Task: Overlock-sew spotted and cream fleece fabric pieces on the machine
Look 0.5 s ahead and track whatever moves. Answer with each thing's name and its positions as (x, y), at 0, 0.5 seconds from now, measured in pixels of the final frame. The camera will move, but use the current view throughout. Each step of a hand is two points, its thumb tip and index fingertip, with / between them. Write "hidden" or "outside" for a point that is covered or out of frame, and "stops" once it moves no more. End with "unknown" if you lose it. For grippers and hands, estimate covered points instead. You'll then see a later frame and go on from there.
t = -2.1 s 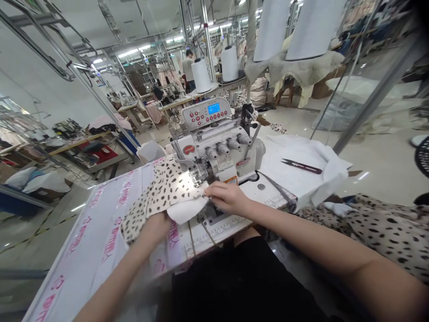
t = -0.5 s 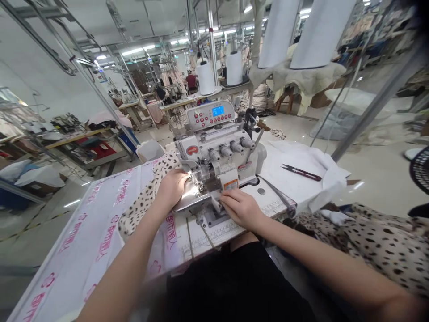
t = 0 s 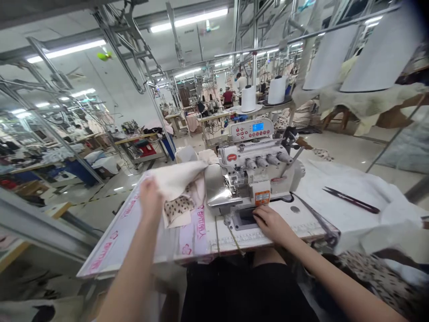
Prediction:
spotted and cream fleece piece: (178, 186) (158, 212)
left hand: (173, 172)/(176, 172) (130, 238)/(123, 228)

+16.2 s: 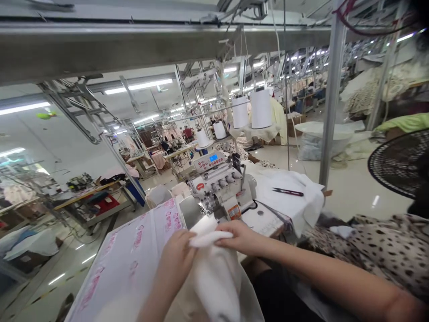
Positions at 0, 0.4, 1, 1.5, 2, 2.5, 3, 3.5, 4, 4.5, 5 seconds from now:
spotted and cream fleece piece: (211, 279) (200, 299) (209, 293) (208, 284) (208, 285) (209, 286) (203, 286) (203, 286) (208, 278) stops
left hand: (198, 245)/(201, 238) (197, 228)/(199, 224) (206, 219)/(204, 225) (207, 220)/(204, 224) (209, 221)/(205, 226) (209, 222)/(206, 225) (218, 232)/(216, 220) (215, 229)/(214, 217) (212, 226)/(210, 220) (209, 217)/(206, 219) (208, 225)/(208, 222)
right hand: (217, 246)/(218, 245) (215, 281)/(209, 266) (239, 271)/(241, 274) (234, 283)/(249, 284) (235, 290)/(246, 290) (216, 216)/(219, 216) (217, 216)/(218, 217) (217, 210)/(217, 212) (221, 224)/(223, 224) (225, 248)/(236, 252) (219, 217)/(218, 216)

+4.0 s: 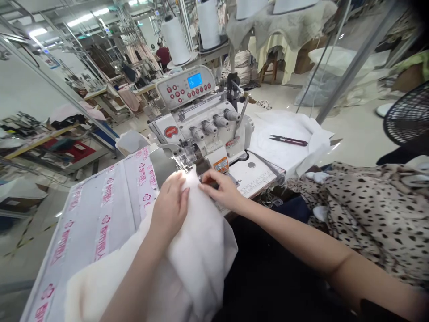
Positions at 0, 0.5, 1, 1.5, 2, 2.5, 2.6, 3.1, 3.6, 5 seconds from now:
spotted and cream fleece piece: (180, 252) (185, 244) (182, 250) (178, 255) (179, 262) (179, 261) (179, 261) (176, 261) (177, 264) (178, 265)
left hand: (187, 189)/(186, 180) (184, 177)/(180, 179) (182, 188)/(182, 184) (191, 185)/(185, 187) (191, 186)/(187, 187) (186, 181)/(186, 182) (185, 181)/(184, 178) (189, 180)/(188, 180) (188, 183)/(187, 183) (184, 180)/(186, 179)
right hand: (200, 186)/(203, 185) (205, 210)/(218, 212) (197, 177)/(197, 176) (197, 177)/(196, 179) (198, 182)/(194, 181) (197, 176)/(198, 177) stops

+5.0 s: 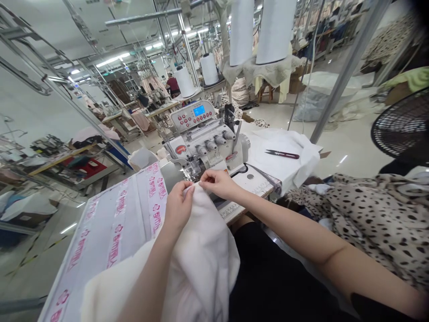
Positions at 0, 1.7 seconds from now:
spotted and cream fleece piece: (186, 261) (204, 222)
right hand: (200, 185)/(203, 186) (223, 248)/(238, 247)

